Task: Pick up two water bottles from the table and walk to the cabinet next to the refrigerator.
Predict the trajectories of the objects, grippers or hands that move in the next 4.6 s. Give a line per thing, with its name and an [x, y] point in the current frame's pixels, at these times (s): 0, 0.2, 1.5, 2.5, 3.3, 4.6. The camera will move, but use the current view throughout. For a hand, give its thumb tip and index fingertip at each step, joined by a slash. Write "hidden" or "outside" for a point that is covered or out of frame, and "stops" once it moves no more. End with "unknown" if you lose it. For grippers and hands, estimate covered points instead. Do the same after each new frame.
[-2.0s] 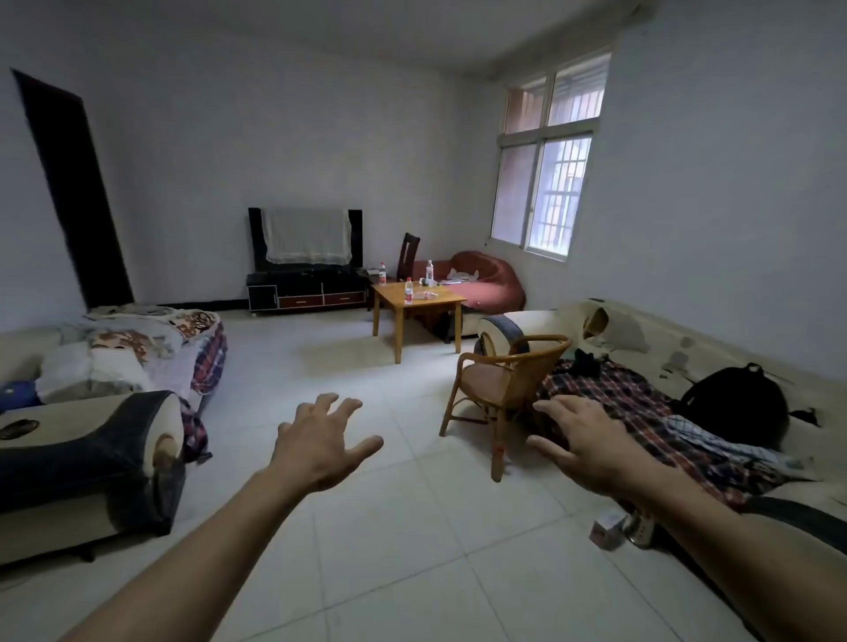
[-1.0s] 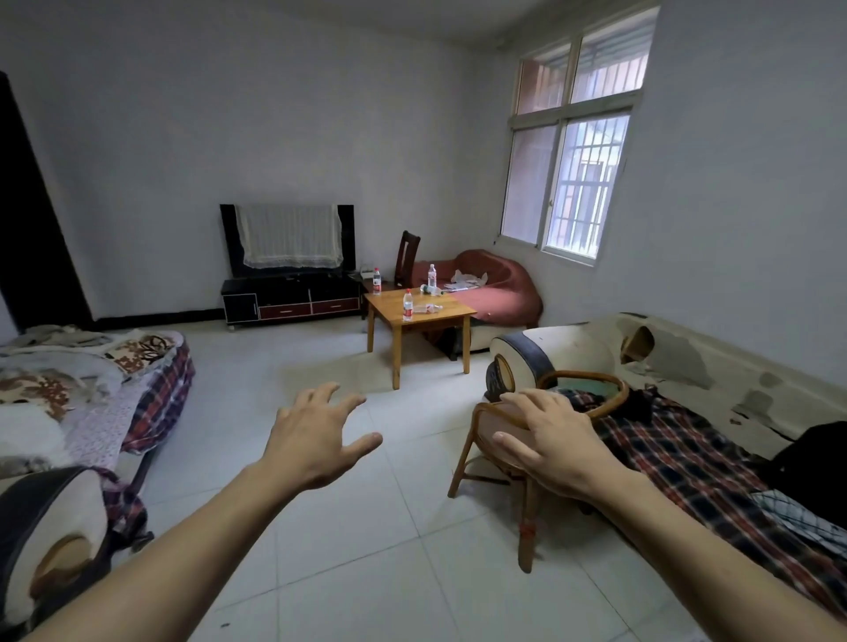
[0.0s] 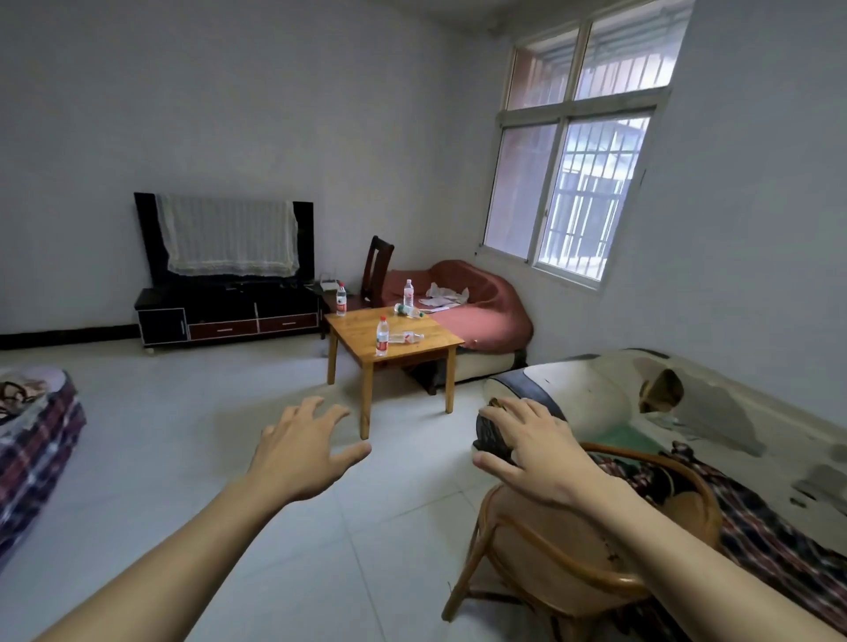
left hand: [368, 442]/[348, 406] [387, 381]/[366, 351] [348, 285]/[339, 275] [378, 265]/[375, 262] [405, 280]/[397, 277] [415, 305]/[406, 308]
right hand: [471, 449]/[478, 403] [474, 375]/[479, 347] [392, 277]/[400, 274] [396, 261]/[406, 263] [419, 275]/[422, 280] [426, 307]/[421, 305]

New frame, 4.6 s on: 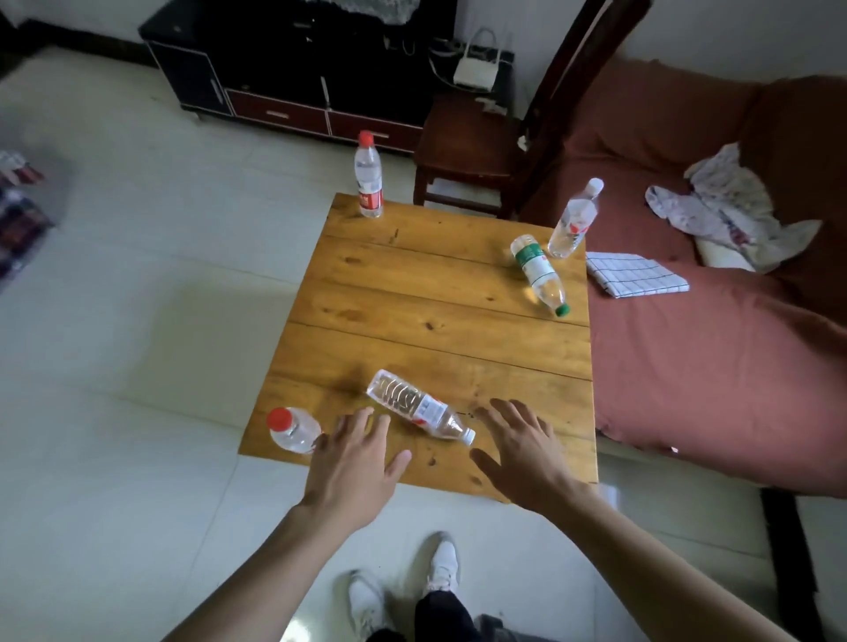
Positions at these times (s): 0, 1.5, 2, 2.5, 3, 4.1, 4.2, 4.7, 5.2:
red-capped water bottle: [296, 430] [296, 430] [296, 430] [296, 430] [296, 430] [303, 423] [306, 424] [289, 428] [146, 381]
white-capped water bottle: [420, 406] [436, 404] [430, 403] [424, 408] [385, 418] [381, 422] [380, 422] [375, 396] [332, 320]
left hand: [407, 448]/[386, 416] [410, 449]/[398, 431] [396, 441]/[383, 422] [385, 451]/[373, 430] [318, 478]/[300, 465] [322, 437]/[291, 415] [326, 438]/[294, 417] [310, 436]/[276, 423] [178, 403]/[101, 373]
right hand: [470, 448]/[474, 407] [460, 419]/[469, 400] [427, 412]/[438, 376] [413, 429]/[430, 388] [373, 438]/[388, 397] [366, 444]/[382, 408] [366, 444]/[381, 408] [355, 417]/[385, 381] [295, 366]/[326, 263]

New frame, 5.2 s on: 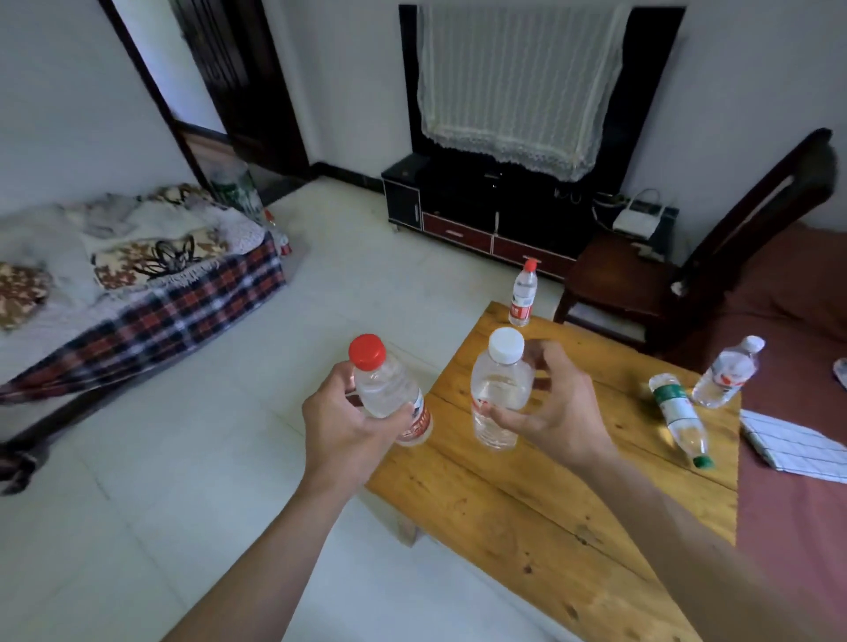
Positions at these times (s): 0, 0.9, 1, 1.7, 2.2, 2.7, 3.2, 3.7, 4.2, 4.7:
red-capped water bottle: [390, 393] [100, 358] [34, 376] outside outside outside outside outside outside outside
white-capped water bottle: [500, 390] [245, 340] [167, 361] outside outside outside outside outside outside outside
left hand: [413, 409]/[384, 379] [114, 375]/[50, 334] [49, 396]/outside outside outside unknown
right hand: [481, 409]/[515, 352] [197, 338]/[270, 252] [114, 363]/[191, 272] outside outside outside outside outside outside outside

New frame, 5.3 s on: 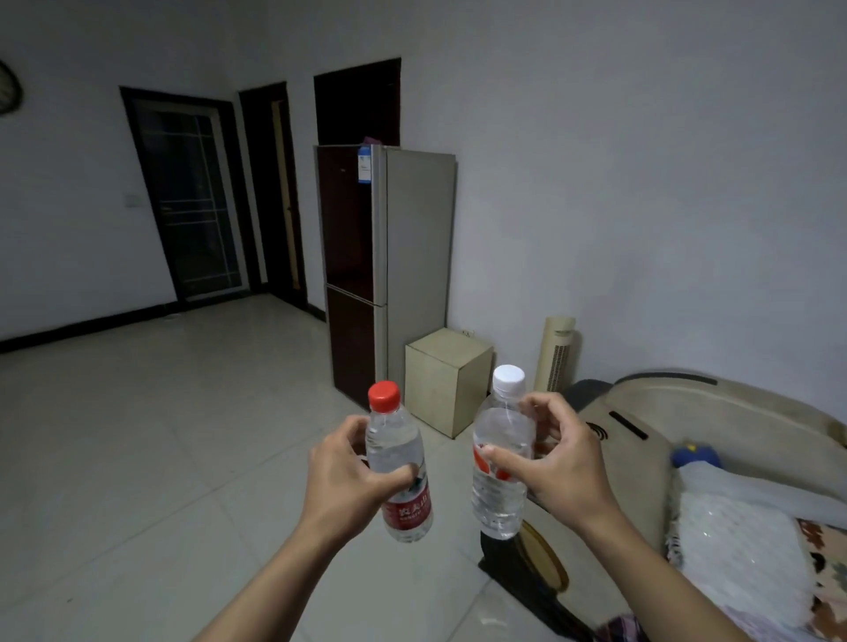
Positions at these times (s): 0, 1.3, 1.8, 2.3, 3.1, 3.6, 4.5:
red-capped water bottle: [400, 463] [413, 275] [417, 255] [435, 252] [443, 252] [449, 264] [447, 305]
white-capped water bottle: [502, 454] [446, 270] [443, 248] [457, 247] [462, 246] [468, 256] [467, 304]
left hand: [415, 475]/[394, 429] [421, 281]/[412, 267] [423, 261]/[418, 252] [439, 257]/[434, 249] [447, 256]/[443, 250] [451, 268]/[447, 262] [451, 306]/[447, 303]
right hand: [483, 452]/[514, 406] [439, 273]/[454, 260] [439, 251]/[452, 244] [454, 249]/[464, 244] [460, 249]/[470, 245] [465, 259]/[474, 256] [461, 305]/[470, 303]

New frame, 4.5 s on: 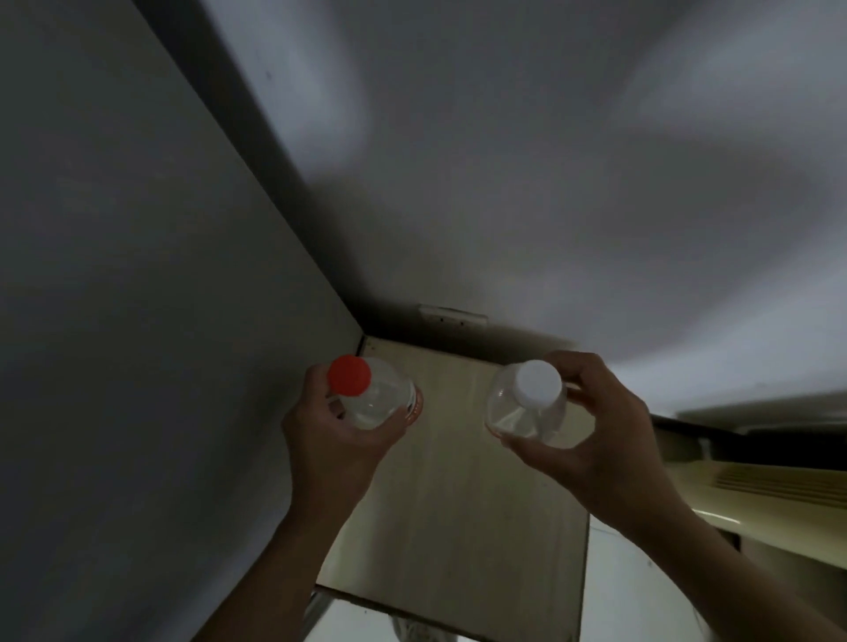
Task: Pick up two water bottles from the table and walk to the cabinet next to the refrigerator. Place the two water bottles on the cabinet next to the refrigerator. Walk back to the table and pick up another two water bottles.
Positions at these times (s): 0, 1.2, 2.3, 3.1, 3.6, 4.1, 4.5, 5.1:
red-capped water bottle: [377, 393] [376, 360] [387, 363] [370, 419] [370, 419] [370, 419] [370, 419] hidden
white-capped water bottle: [524, 402] [476, 364] [470, 366] [473, 383] [473, 383] [473, 383] hidden hidden
left hand: [412, 416]/[364, 369] [408, 375]/[373, 339] [421, 386]/[381, 338] unknown
right hand: [501, 446]/[531, 371] [459, 393]/[488, 341] [460, 402]/[496, 331] unknown

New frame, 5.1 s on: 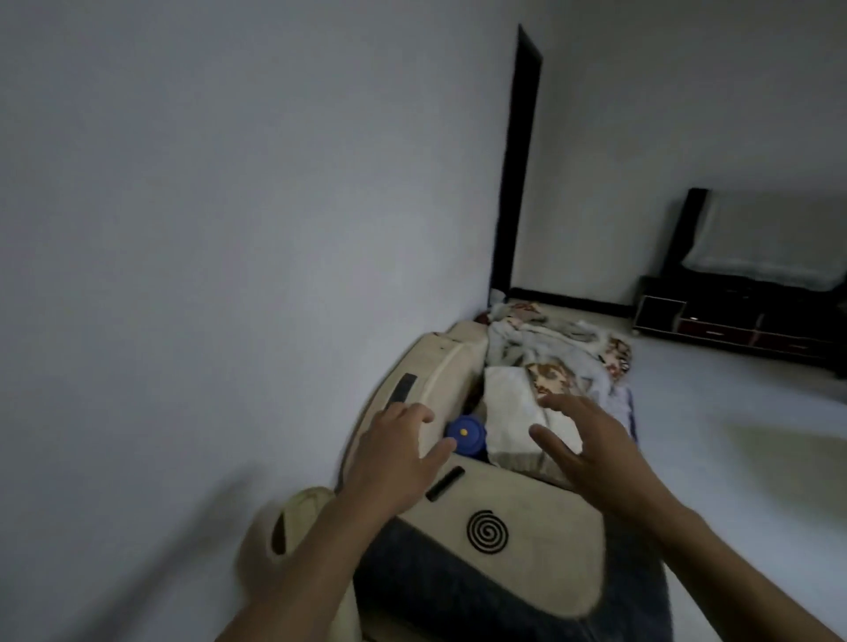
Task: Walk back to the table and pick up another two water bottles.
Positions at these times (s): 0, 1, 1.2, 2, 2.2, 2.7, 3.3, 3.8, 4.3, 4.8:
left hand: [453, 434]/[435, 412] outside outside outside outside outside outside outside outside outside

